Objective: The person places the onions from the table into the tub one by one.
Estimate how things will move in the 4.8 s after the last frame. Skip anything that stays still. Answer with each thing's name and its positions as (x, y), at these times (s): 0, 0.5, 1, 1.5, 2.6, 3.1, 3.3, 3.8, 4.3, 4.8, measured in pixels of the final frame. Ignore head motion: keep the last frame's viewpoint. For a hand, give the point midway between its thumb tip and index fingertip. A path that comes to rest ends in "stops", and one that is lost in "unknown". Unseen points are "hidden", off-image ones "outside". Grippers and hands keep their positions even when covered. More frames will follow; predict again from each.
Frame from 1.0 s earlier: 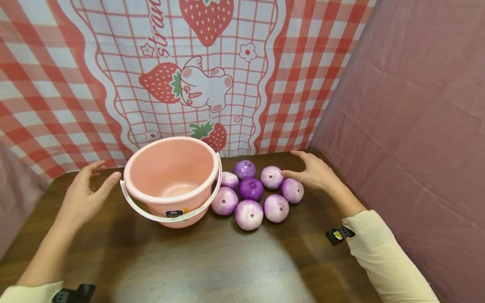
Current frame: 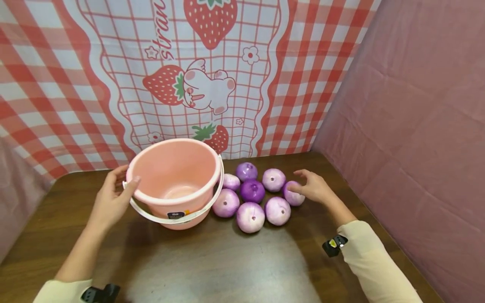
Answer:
purple and white onion: (293, 194) (293, 193) (293, 193) (294, 191) (297, 181) (291, 174) (289, 172) (284, 166) (280, 163) (274, 161)
right hand: (295, 180) (296, 182) (295, 184) (296, 184) (301, 172) (298, 166) (295, 163) (292, 157) (287, 155) (280, 153)

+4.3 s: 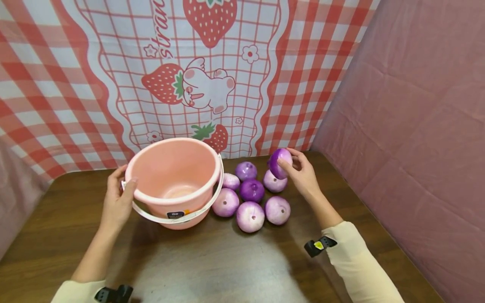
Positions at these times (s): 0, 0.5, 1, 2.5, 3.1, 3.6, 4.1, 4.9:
purple and white onion: (280, 162) (274, 160) (268, 157) (253, 155) (242, 155) (234, 155) (227, 154) (217, 151)
right hand: (287, 155) (280, 152) (275, 149) (260, 146) (249, 146) (240, 146) (235, 145) (224, 143)

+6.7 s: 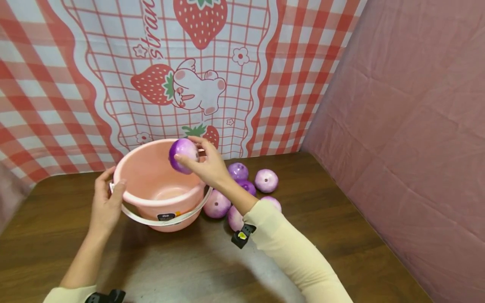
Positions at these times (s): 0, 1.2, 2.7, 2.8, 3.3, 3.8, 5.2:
purple and white onion: (183, 156) (167, 158) hidden (176, 192) stops
right hand: (189, 147) (171, 151) (169, 158) (169, 158) (175, 156) (189, 151) (235, 155)

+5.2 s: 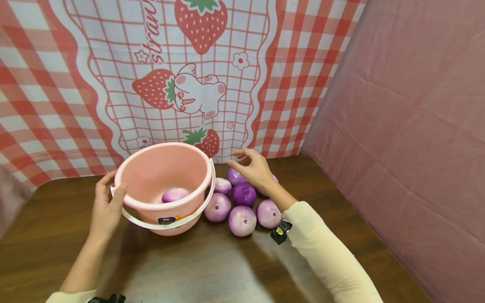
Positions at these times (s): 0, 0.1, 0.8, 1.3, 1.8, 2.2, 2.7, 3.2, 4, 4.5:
right hand: (235, 158) (238, 158) (253, 165) (264, 169) (271, 173) (274, 176) (275, 180) (274, 180) (277, 179) (279, 175)

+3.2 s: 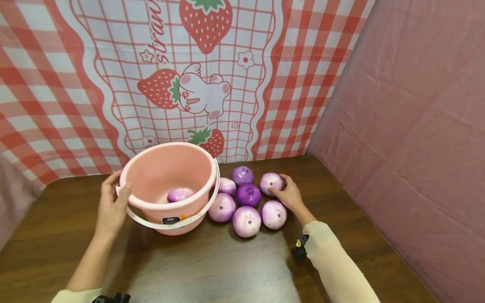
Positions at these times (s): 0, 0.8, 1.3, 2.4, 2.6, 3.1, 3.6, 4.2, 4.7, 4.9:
pale purple and white onion: (271, 184) (273, 184) (276, 180) (280, 175) (281, 175) (279, 174) (278, 172) (275, 171) (270, 169) (268, 168)
right hand: (279, 181) (282, 180) (284, 176) (288, 171) (288, 171) (287, 169) (285, 167) (282, 165) (276, 163) (274, 162)

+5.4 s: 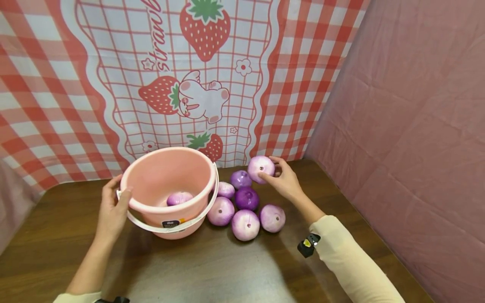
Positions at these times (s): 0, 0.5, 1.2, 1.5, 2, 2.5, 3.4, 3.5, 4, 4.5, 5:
pale purple and white onion: (261, 169) (256, 166) (246, 162) (240, 160) (230, 159) (224, 159) (212, 158) (210, 158) (203, 160) (198, 161) (189, 161)
right hand: (268, 165) (264, 161) (254, 158) (248, 156) (239, 155) (233, 155) (221, 154) (219, 153) (212, 155) (206, 156) (197, 156)

